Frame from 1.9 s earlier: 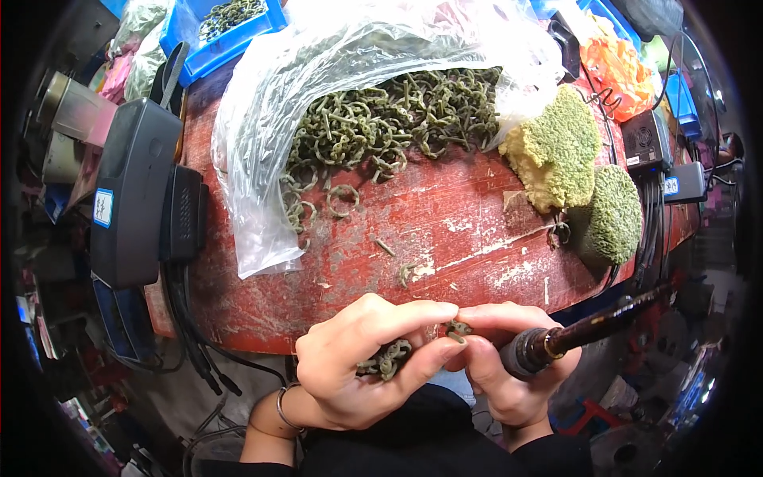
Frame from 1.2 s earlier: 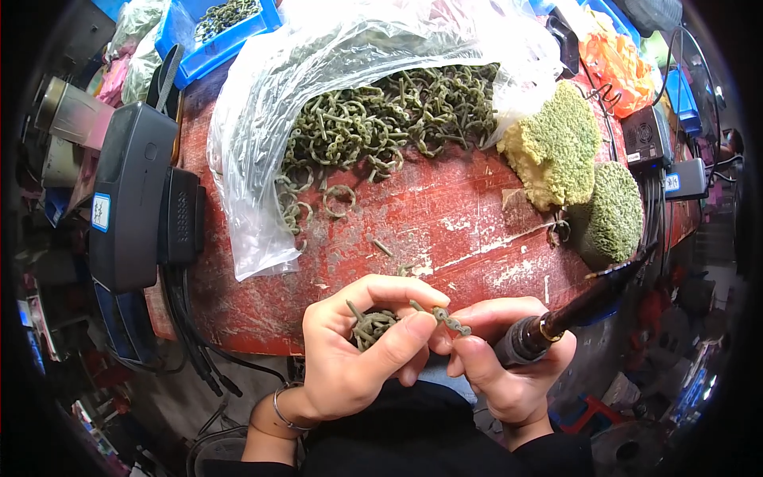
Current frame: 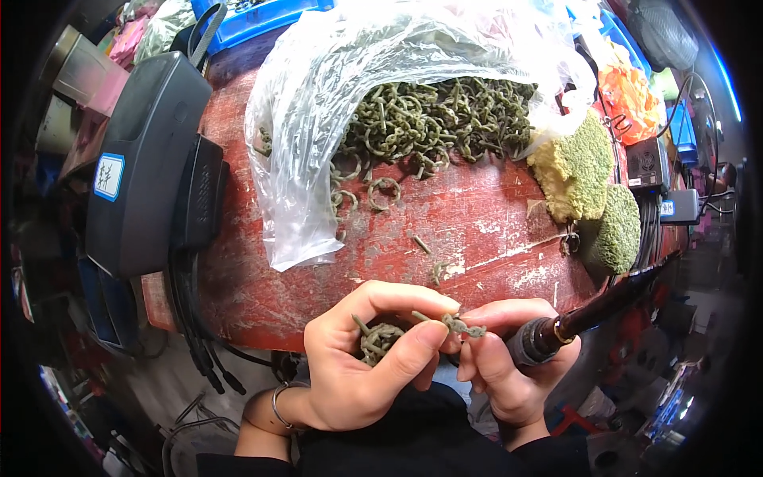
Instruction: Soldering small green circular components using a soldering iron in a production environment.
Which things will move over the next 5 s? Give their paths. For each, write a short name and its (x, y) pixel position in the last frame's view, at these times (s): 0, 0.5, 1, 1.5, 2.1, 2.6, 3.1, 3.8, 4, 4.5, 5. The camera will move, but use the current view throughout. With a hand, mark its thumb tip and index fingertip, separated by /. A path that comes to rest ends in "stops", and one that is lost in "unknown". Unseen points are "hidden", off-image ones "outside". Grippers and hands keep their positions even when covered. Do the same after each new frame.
black soldering iron: (563, 329) (549, 320) (507, 330) (495, 333) (493, 331) (503, 333) (505, 333) (508, 333) (508, 334) (499, 337) (495, 338)
bunch of green rings: (379, 341) (371, 336) (365, 321) (362, 324) (363, 324) (364, 321) stops
green ring with stem: (460, 327) (455, 309) (440, 284) stops
left hand: (436, 330)/(439, 301) (432, 320)/(428, 294) (414, 296)/(410, 276) (412, 303)/(406, 273) (416, 303)/(407, 274) (408, 294)/(404, 274) stops
right hand: (479, 340)/(477, 315) (468, 335)/(479, 293) (464, 357)/(499, 322) (460, 351)/(498, 325) stops

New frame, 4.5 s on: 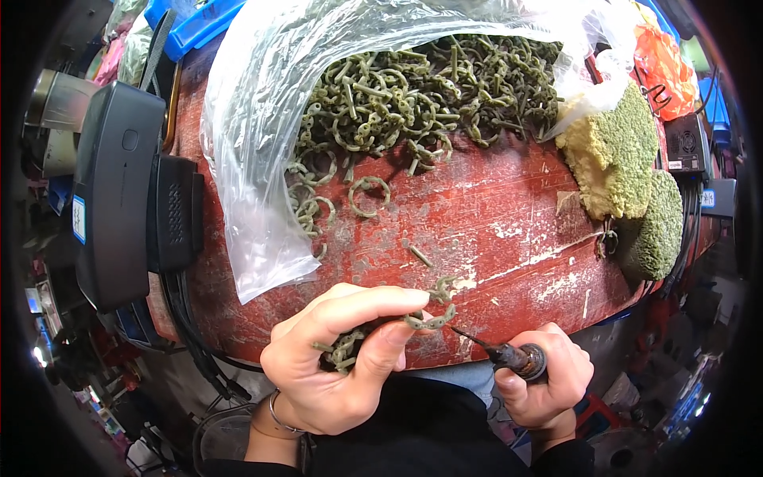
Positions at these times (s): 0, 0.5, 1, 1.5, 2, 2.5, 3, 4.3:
black soldering iron: (515, 358) (510, 357) (520, 359) (551, 346) (600, 364) (597, 325) (443, 227) (569, 342)
bunch of green rings: (342, 349) (341, 349) (340, 349) (345, 348) (392, 368) (352, 358) (262, 344) (407, 383)
green ring with stem: (434, 314) (433, 313) (433, 312) (438, 313) (479, 352) (430, 341) hidden hidden
small green ring: (370, 196) (370, 196) (370, 196) (370, 196) (370, 196) (370, 196) (370, 196) (490, 353)
left hand: (402, 320)/(394, 294) (400, 318)/(394, 294) (400, 318)/(394, 293) (409, 321)/(403, 294) (459, 360)/(465, 323) (413, 347)/(423, 322) (251, 350)/(301, 328) (462, 357)/(465, 343)
right hand: (470, 374)/(515, 346) (468, 373)/(514, 347) (471, 376)/(515, 347) (480, 375)/(515, 333) (496, 381)/(517, 344) (484, 338)/(489, 279) (405, 277)/(413, 231) (489, 363)/(488, 326)

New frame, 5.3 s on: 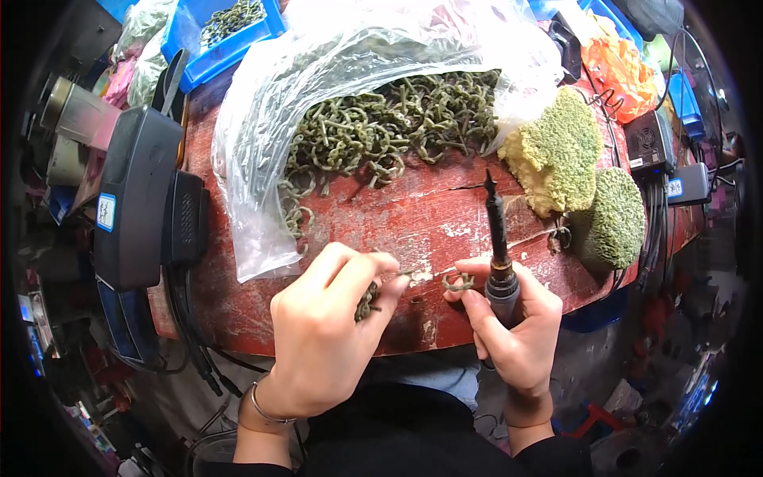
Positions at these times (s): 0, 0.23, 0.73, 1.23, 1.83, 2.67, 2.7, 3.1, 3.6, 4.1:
black soldering iron: (501, 262) (510, 258) (588, 272) (570, 236) (469, 240) (513, 276) (518, 278) (522, 275) (494, 274) (488, 288)
bunch of green rings: (365, 302) (390, 304) (455, 292) (340, 304) hidden hidden hidden hidden hidden hidden
small green ring: (458, 283) (470, 275) (531, 279) (524, 256) (432, 276) (432, 287) (432, 287) (432, 287) (433, 289) (425, 290)
short green stem: (404, 272) (424, 283) hidden hidden hidden hidden hidden (402, 286) (404, 306) (398, 322)
left hand: (387, 281)/(383, 269) (408, 288)/(402, 283) (468, 271)/(468, 256) (369, 279)/(365, 270) (223, 3)/(205, 16) (378, 262)/(371, 254) (377, 263)/(370, 257) (381, 289)/(374, 289) (386, 320)/(389, 305) (381, 332)/(373, 321)
right hand: (465, 298)/(468, 267) (480, 293)/(486, 268) (542, 287)/(544, 273) (530, 268)/(533, 255) (449, 288)/(446, 267) (467, 302)/(461, 274) (470, 302)/(463, 277) (468, 306)/(463, 287) (445, 307)/(448, 290) (433, 309)/(440, 289)

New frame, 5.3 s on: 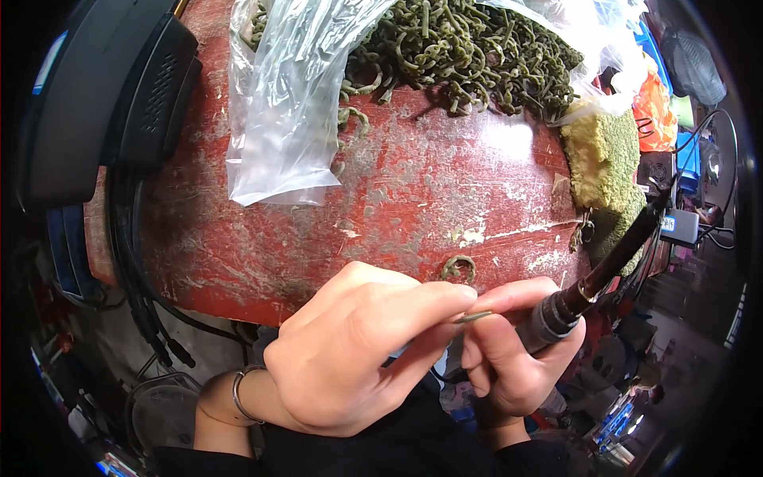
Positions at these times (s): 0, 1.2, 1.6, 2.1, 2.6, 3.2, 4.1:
black soldering iron: (579, 296) (550, 303) (612, 234) (546, 133) (595, 207) (601, 218) (500, 188)
short green stem: (472, 317) (463, 344) (444, 291) (424, 260) (424, 264) (410, 274) (415, 265)
open green ring with stem: hidden hidden hidden hidden (458, 181) (447, 205) (447, 205)
green ring with stem: hidden hidden hidden hidden (459, 207) (435, 191) (435, 191)
left hand: (439, 325)/(452, 288) (448, 355)/(446, 333) (418, 294)/(412, 278) (405, 276)/(406, 234) (407, 284)/(407, 222) (418, 289)/(398, 240) (386, 265)/(391, 248)
right hand: (479, 319)/(484, 294) (467, 343)/(457, 332) (534, 258)/(520, 235) (502, 186)/(485, 138) (520, 243)/(501, 200) (539, 259)/(507, 226) (448, 230)/(476, 180)

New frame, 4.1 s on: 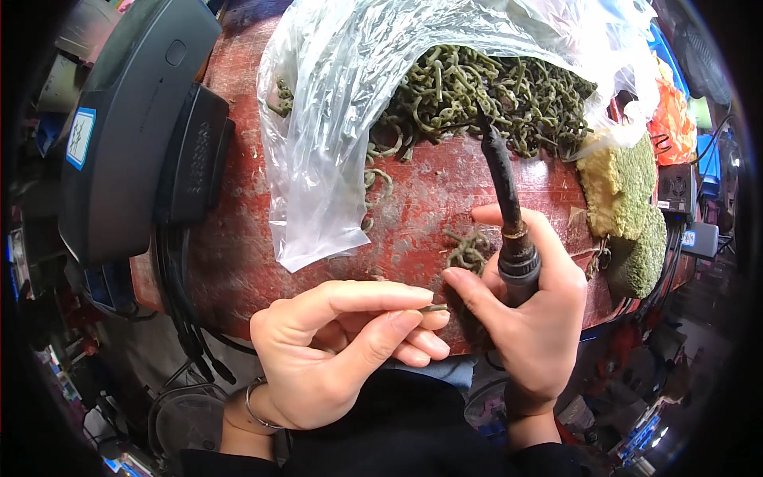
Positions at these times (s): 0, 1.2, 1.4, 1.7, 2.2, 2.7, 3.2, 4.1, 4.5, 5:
black soldering iron: (514, 230) (644, 300) (637, 302) (642, 313) (600, 325) (544, 330) (546, 315) (549, 335) (540, 348) (538, 350)
short green stem: (432, 309) (471, 307) (433, 296) (431, 300) (439, 300) (448, 314) (453, 304) stops
left hand: (406, 310)/(412, 294) (439, 312)/(451, 300) (417, 303)/(429, 289) (400, 304)/(423, 296) (410, 316)/(426, 302) (418, 329)/(429, 312) (421, 320)/(430, 302) (426, 317)/(436, 300) stops
right hand: (466, 270)/(492, 224) (627, 312)/(624, 302) (624, 316)/(632, 311) (625, 330)/(640, 328) (564, 343)/(577, 327) (472, 329)/(495, 308) (478, 311)/(484, 301) (513, 351)/(531, 325) (509, 367)/(534, 349) (505, 364)/(536, 347)

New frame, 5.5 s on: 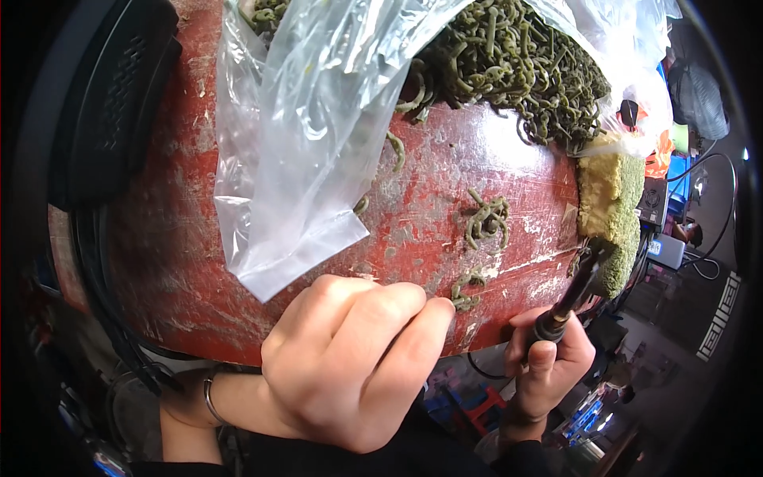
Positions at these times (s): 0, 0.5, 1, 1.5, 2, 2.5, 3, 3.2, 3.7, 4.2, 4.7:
black soldering iron: (558, 316) (558, 198) (615, 266) (599, 312) (589, 309) (581, 302) (575, 259) (587, 306) (558, 340) (534, 328) (524, 336)
short green stem: (458, 303) (462, 309) (463, 315) (445, 308) (445, 304) (440, 307) (452, 313) (458, 319) (468, 355) (452, 307) (453, 300)
open green ring with stem: (485, 224) (481, 248) (470, 240) stops
green ring with stem: (491, 213) (496, 233) (534, 290) (527, 315) (508, 301) (503, 299) (512, 253) stops
left hand: (413, 315)/(442, 303) (414, 329)/(447, 311) (421, 326)/(436, 321) (406, 318)/(427, 318) (404, 317)/(424, 317) (395, 316)/(417, 309) (410, 322)/(428, 313) (414, 329)/(432, 321) (429, 359)/(453, 343) (408, 313)/(433, 299) (408, 316)/(436, 300)
right hand: (521, 342)/(519, 322) (493, 242)/(503, 211) (520, 295)/(524, 269) (497, 327)/(522, 294) (498, 336)/(524, 299) (497, 327)/(521, 302) (518, 276)/(535, 252) (505, 310)/(522, 282) (463, 363)/(482, 336) (493, 351)/(516, 311) (483, 357)/(517, 333)

